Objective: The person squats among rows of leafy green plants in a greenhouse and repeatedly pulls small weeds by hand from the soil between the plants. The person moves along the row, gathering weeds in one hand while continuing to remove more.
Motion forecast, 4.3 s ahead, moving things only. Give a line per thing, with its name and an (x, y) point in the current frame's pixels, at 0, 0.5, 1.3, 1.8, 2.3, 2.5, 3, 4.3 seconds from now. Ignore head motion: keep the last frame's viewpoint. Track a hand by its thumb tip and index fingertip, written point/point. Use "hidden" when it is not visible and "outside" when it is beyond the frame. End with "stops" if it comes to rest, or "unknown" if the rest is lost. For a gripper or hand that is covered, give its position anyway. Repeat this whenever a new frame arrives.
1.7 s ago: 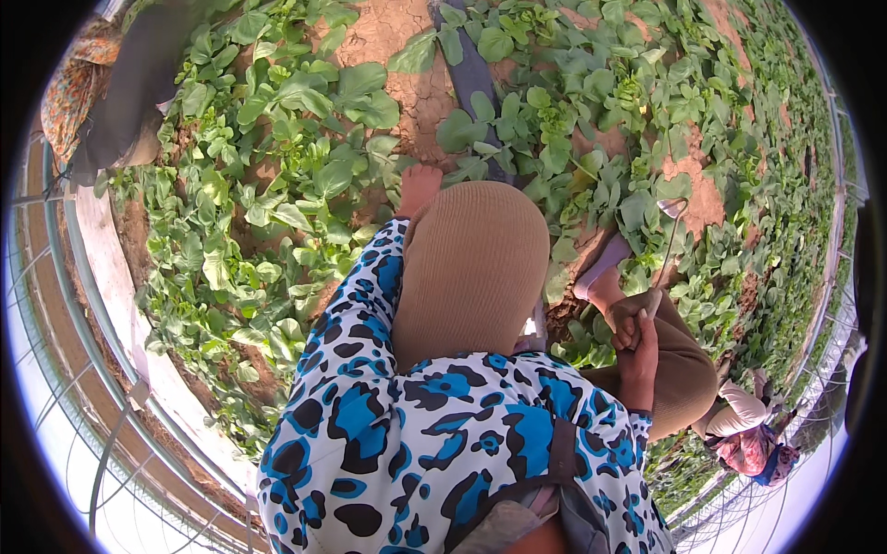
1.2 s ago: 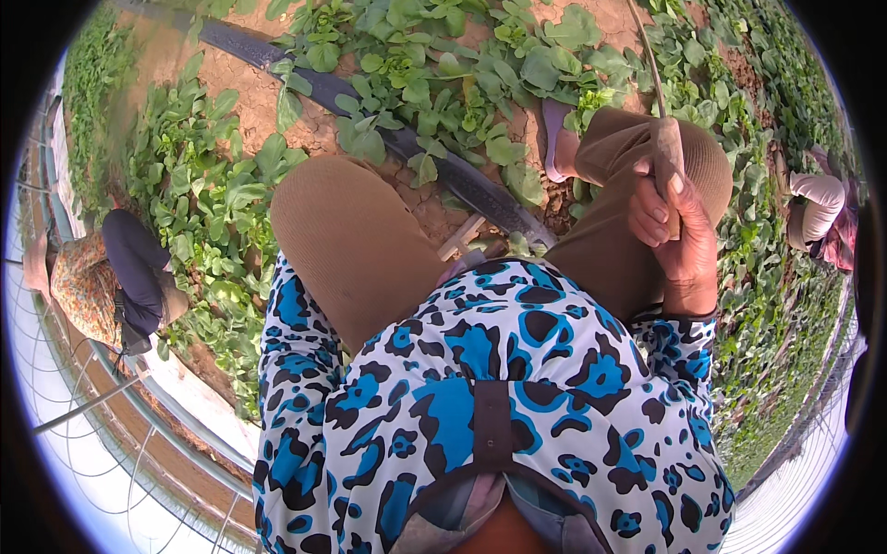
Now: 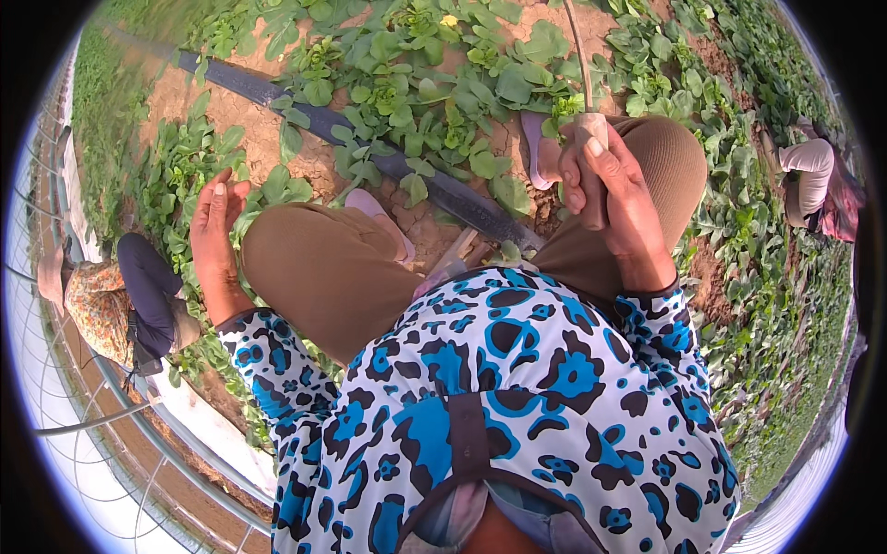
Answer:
small hand hoe with wooden handle: (588, 100) (515, 181) (524, 169) (528, 204) (534, 182) (539, 181) (559, 140) (600, 34)
left hand: (219, 181)/(231, 171) (351, 137)/(351, 110) (372, 139)/(371, 104) (389, 131)/(389, 94) (374, 118)/(370, 84) (375, 116)/(370, 85) (360, 107)/(356, 84) (460, 128)/(454, 129)
right hand: (591, 141)/(564, 135) (506, 198)/(507, 208) (524, 185)/(528, 198) (531, 235)/(538, 246) (545, 220)/(548, 218) (550, 208)/(554, 207) (578, 160)/(586, 153) (616, 43)/(595, 65)

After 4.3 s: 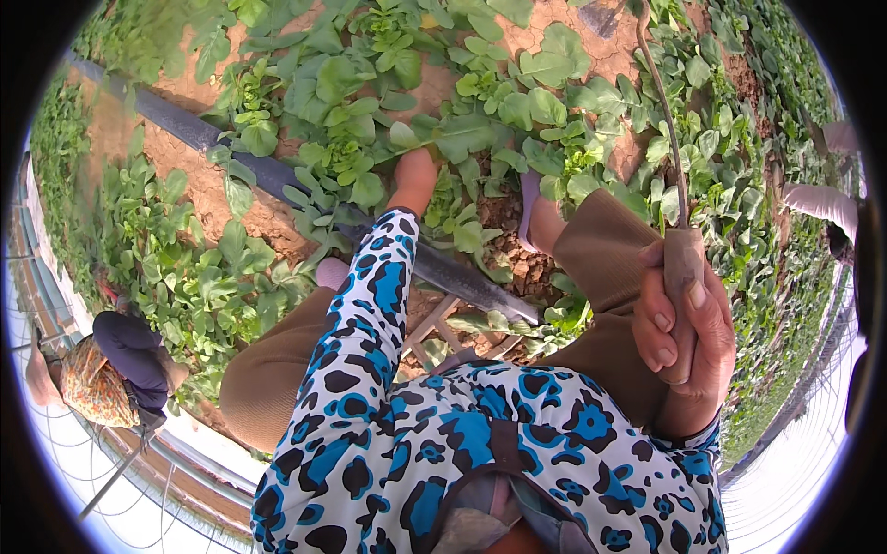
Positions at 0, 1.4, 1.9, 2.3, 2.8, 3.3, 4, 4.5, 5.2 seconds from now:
small hand hoe with wooden handle: (683, 208) (506, 158) (445, 91) (432, 114) (445, 167) (428, 164) (449, 116) (210, 245) (200, 275)
yellowed leaf with stalk: hidden (184, 226) (174, 275) (160, 303) (176, 279) (173, 273) (206, 250) (223, 238) (198, 256)
left hand: (435, 159)/(427, 158) (196, 224)/(189, 183) (160, 268)/(161, 224) (144, 291)/(146, 245) (158, 269)/(165, 218) (155, 259)/(164, 213) (206, 210)/(215, 180) (200, 216)/(221, 193) (178, 247)/(206, 217)
right hand: (703, 274)/(651, 254) (519, 214)/(534, 210) (460, 144)/(461, 113) (453, 159)/(446, 128) (484, 195)/(466, 165) (468, 193)/(449, 166) (453, 156)/(469, 145) (280, 250)/(287, 238) (433, 144)/(434, 140)

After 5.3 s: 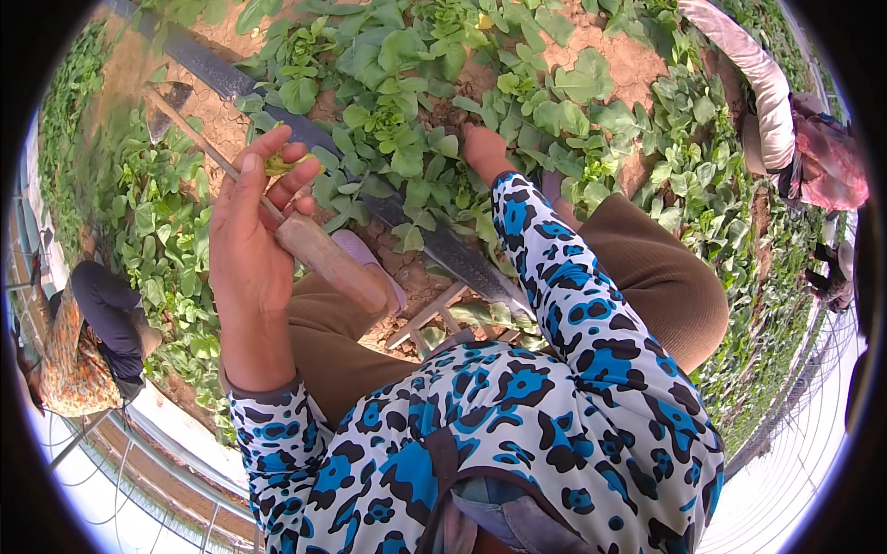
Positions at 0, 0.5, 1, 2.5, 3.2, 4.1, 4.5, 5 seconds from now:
small hand hoe with wooden handle: (255, 194) (265, 198) (263, 197) (261, 193) (704, 204) (623, 166) (606, 182) (603, 195)
yellowed leaf with stalk: (274, 162) (291, 165) (287, 167) (285, 137) (281, 191) (279, 151) (279, 146) (267, 158)
left hand: (247, 152)/(278, 136) (254, 153)/(285, 138) (254, 157)/(288, 139) (256, 144)/(261, 133) (223, 192)/(241, 168) (238, 136)/(256, 131) (229, 135)/(250, 126) (224, 145)/(244, 137)
right hand: (464, 138)/(468, 134) (463, 150)/(463, 149) (481, 126)/(486, 120) (313, 262)/(342, 192) (666, 239)/(675, 226) (604, 191)/(617, 174) (590, 210)/(602, 192) (584, 224)/(596, 206)

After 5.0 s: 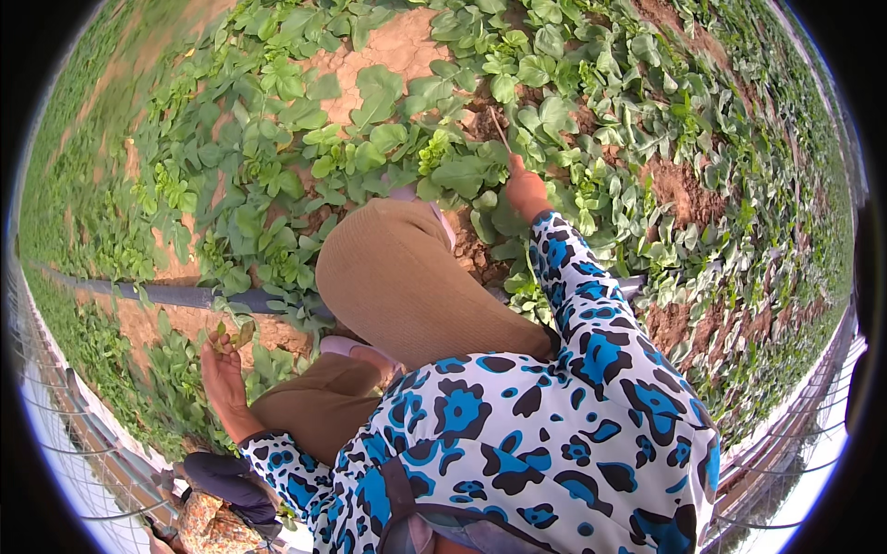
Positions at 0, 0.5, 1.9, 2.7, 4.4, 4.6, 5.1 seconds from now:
small hand hoe with wooden handle: (506, 144) (493, 133) (429, 55) (450, 85) (412, 82) (414, 82) (427, 75)
yellowed leaf with stalk: (231, 335) (230, 336) (234, 347) (232, 346) (226, 348) stops
left hand: (203, 345)/(214, 333) (204, 346)/(215, 333) (208, 353)/(218, 346) (207, 352)/(216, 345) (203, 359)/(212, 350) stops
right hand: (512, 183)/(511, 158) (505, 165)/(502, 142) (430, 76)/(435, 62) (454, 111)/(459, 96) (426, 104)/(415, 83) (434, 112)/(421, 90) (443, 102)/(434, 82)

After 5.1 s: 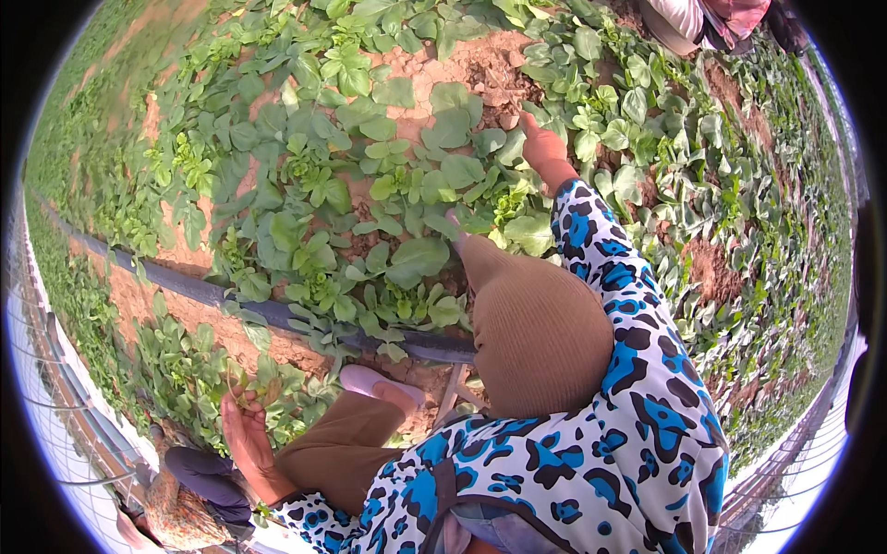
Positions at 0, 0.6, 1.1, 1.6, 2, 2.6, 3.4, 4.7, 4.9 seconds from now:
small hand hoe with wooden handle: (518, 107) (517, 102) (424, 68) (413, 91) (419, 110) (438, 112) (459, 100) (573, 72) (614, 97)
yellowed leaf with stalk: (254, 389) (255, 383) (256, 390) (259, 399) (258, 400) (261, 392) (258, 394) (269, 371) (271, 366)
left hand: (227, 401)/(236, 387) (233, 397)/(239, 383) (237, 404)/(243, 389) (236, 412)/(241, 396) (235, 413)/(240, 397) (239, 403)/(243, 388) (238, 406)/(243, 392) (244, 375)/(251, 366) (246, 373)/(253, 367)
right hand: (529, 141)/(523, 116) (531, 135)/(528, 114) (460, 97)/(441, 77) (443, 118)/(428, 98) (456, 147)/(437, 118) (459, 138)/(453, 114) (473, 126)/(479, 109) (576, 113)/(580, 90) (614, 133)/(618, 110)

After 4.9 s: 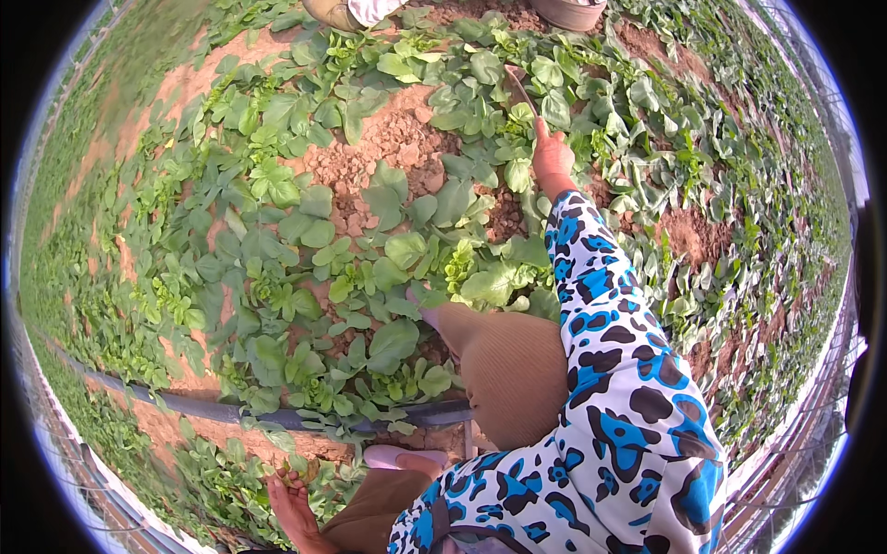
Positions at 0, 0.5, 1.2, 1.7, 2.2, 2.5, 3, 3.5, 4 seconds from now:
small hand hoe with wooden handle: (532, 108) (523, 90) (534, 127) (528, 113) (495, 143) (382, 178) (282, 220) (363, 227) (397, 238)
yellowed leaf with stalk: (294, 468) (297, 470) (297, 469) (300, 471) (293, 478) (285, 480) (299, 491) (286, 387) (298, 258)
left hand: (274, 479)/(279, 471) (275, 476)/(282, 470) (273, 475)/(278, 467) (275, 476)/(280, 468) (273, 483)/(268, 468) (277, 488)/(264, 471) (302, 500)/(289, 482) (288, 389)/(287, 389) (309, 263)/(307, 258)
right hand: (545, 145)/(540, 120) (531, 116)/(530, 101) (541, 161)/(539, 135) (541, 148)/(536, 124) (503, 182)/(514, 154) (412, 208)/(409, 180) (314, 241)/(312, 218) (391, 262)/(394, 255) (430, 275)/(434, 266)

